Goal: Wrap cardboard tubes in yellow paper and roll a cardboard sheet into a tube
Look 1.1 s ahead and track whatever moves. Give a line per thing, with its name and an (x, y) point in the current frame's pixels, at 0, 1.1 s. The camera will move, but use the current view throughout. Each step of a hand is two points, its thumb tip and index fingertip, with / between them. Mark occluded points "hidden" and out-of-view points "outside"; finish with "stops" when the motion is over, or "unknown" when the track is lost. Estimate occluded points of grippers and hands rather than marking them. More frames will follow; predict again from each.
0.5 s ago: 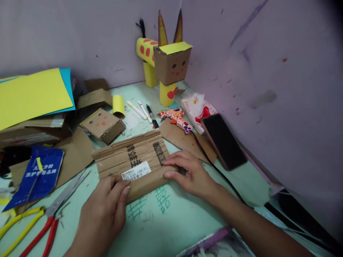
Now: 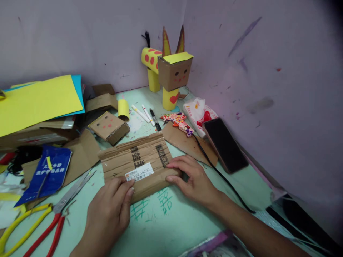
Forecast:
brown cardboard sheet with white label: (138, 166) (146, 194)
left hand: (131, 190)/(135, 182) (123, 205)/(115, 178)
right hand: (168, 176)/(167, 168) (182, 242)/(160, 184)

